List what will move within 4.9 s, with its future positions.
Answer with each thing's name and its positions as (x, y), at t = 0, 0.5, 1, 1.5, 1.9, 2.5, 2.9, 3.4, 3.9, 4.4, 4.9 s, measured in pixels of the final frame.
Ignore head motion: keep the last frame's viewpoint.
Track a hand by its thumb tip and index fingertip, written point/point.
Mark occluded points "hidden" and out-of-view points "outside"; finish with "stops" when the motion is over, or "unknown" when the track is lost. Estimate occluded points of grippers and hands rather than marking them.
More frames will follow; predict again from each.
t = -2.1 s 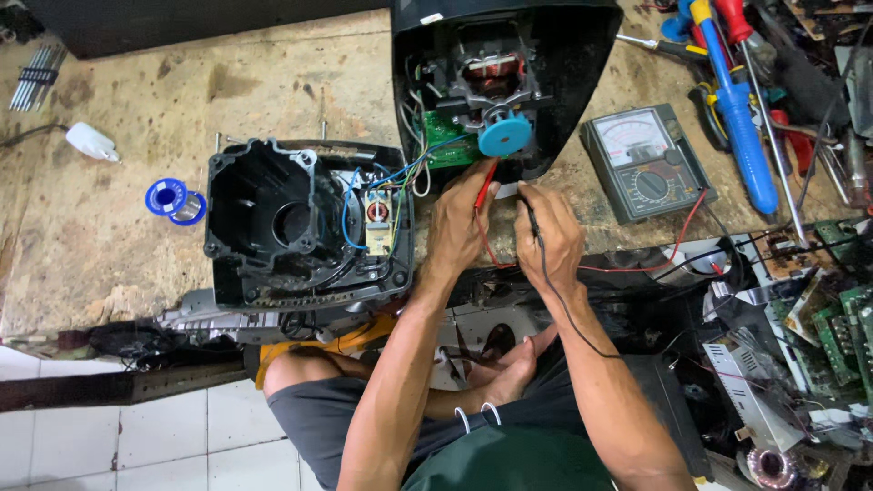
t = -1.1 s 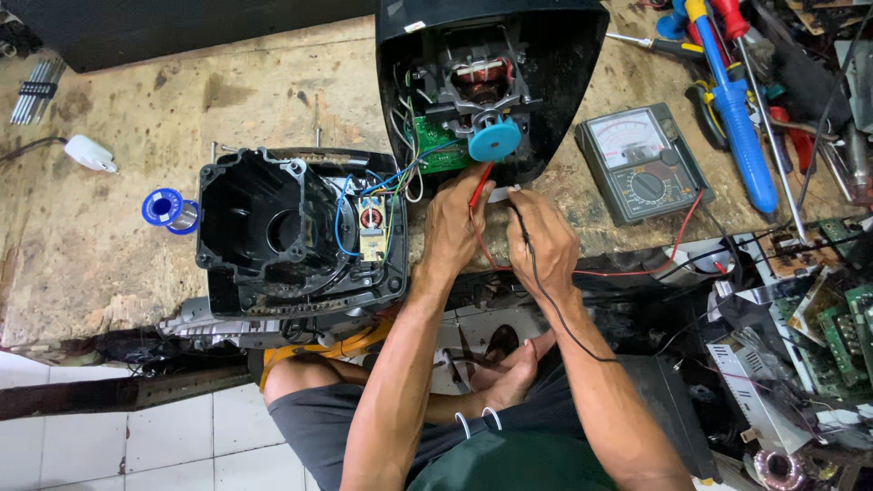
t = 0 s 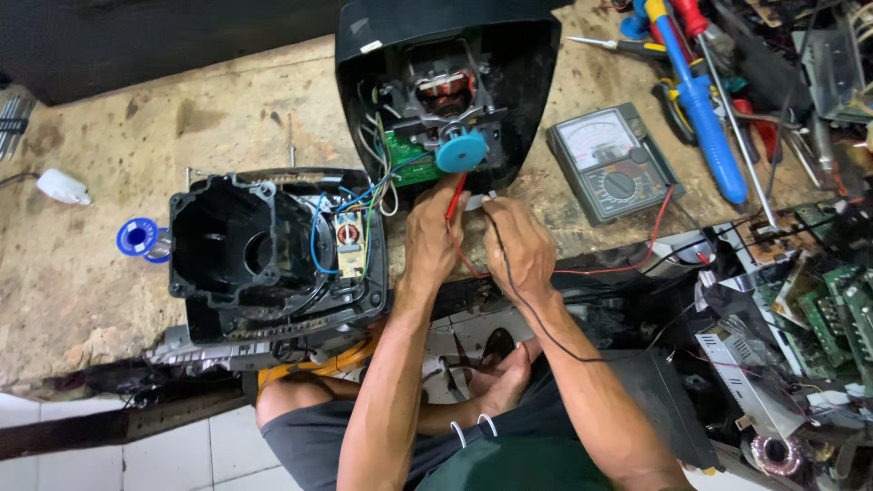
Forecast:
left hand: (469, 191)/(464, 202) (469, 186)/(469, 191) (472, 188)/(469, 198) (481, 188)/(478, 176) (477, 191)/(471, 180) (480, 184)/(471, 196) (480, 183)/(471, 203) (478, 184)/(469, 205) (470, 194)/(475, 172) (478, 189)/(469, 208) (475, 190)/(473, 198)

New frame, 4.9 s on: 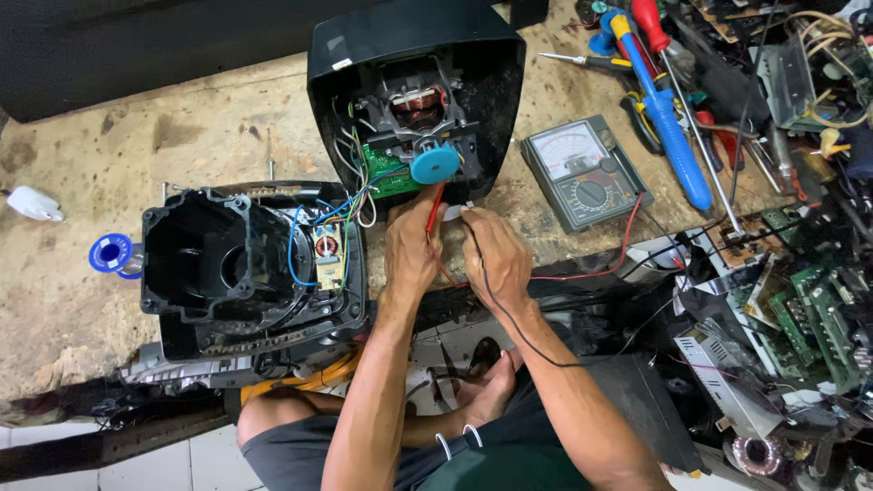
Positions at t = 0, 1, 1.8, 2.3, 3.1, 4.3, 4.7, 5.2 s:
left hand: (450, 201)/(448, 209) (447, 198)/(442, 212) (444, 203)/(445, 197) (448, 199)/(445, 209) (448, 199)/(442, 215) (455, 191)/(450, 207) (452, 203)/(448, 180) (451, 203)/(450, 175)

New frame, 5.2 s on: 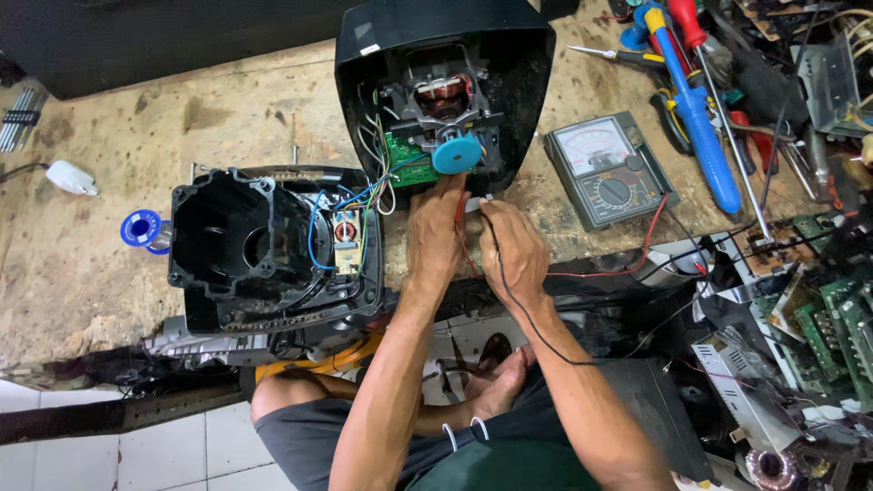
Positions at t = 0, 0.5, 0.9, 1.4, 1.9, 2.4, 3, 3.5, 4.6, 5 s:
red multimeter probe: (462, 209) (429, 229) (424, 228) (421, 227) (421, 229) (419, 222) (418, 205) (411, 213) (405, 200) (403, 200)
black multimeter probe: (490, 228) (489, 232) (495, 229) (493, 215) (469, 216) (453, 221) (438, 230) (453, 225) (465, 197) (458, 196)
left hand: (469, 194)/(469, 166) (440, 218)/(440, 190) (431, 217)/(429, 192) (429, 218)/(424, 190) (429, 220)/(420, 188) (425, 218)/(415, 185) (420, 199)/(415, 171) (417, 202)/(414, 175) (411, 196)/(401, 169) (411, 194)/(403, 167)
right hand: (483, 216)/(476, 203) (483, 221)/(476, 206) (483, 220)/(479, 206) (464, 196)/(457, 184) (447, 204)/(444, 186) (438, 209)/(433, 192) (424, 217)/(425, 200) (437, 213)/(433, 191) (443, 182)/(452, 176) (437, 183)/(443, 176)

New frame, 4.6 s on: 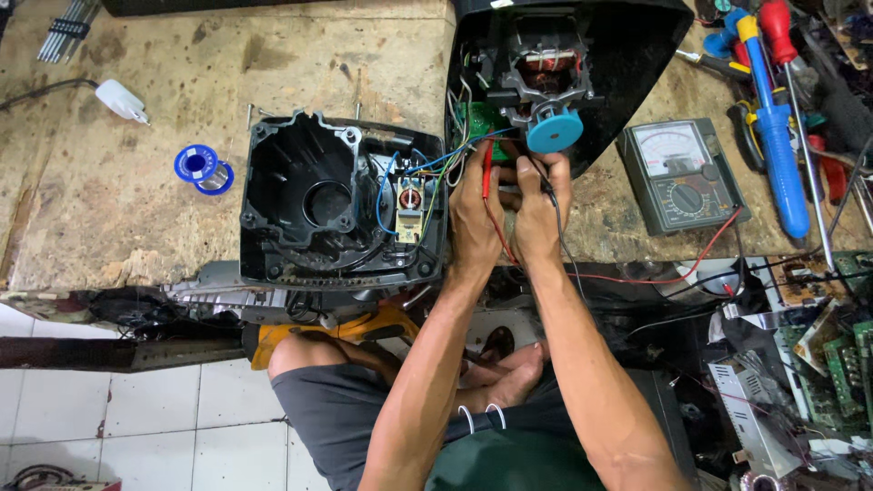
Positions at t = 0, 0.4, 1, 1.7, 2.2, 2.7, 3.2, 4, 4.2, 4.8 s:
red multimeter probe: (487, 172) (487, 171) (493, 173) (490, 171) (493, 181) (499, 181) (500, 180) (485, 186) (482, 191) (478, 191)
black multimeter probe: (542, 179) (536, 177) (542, 181) (537, 178) (541, 183) (549, 181) (539, 180) (553, 194) (552, 194) (539, 188)
left hand: (495, 168)/(489, 139) (497, 166)/(492, 136) (500, 169)/(497, 138) (498, 167)/(494, 135) (499, 178)/(494, 145) (508, 180)/(504, 148) (508, 179)/(504, 146) (495, 196)/(500, 169) (493, 192)/(488, 161) (488, 187)/(472, 150)
right hand: (522, 160)/(531, 155) (517, 160)/(524, 154) (522, 163)/(525, 157) (518, 160)/(523, 153) (514, 165)/(521, 152) (527, 165)/(531, 152) (517, 164)/(522, 152) (525, 173)/(525, 161) (524, 172)/(524, 161) (513, 171)/(513, 158)

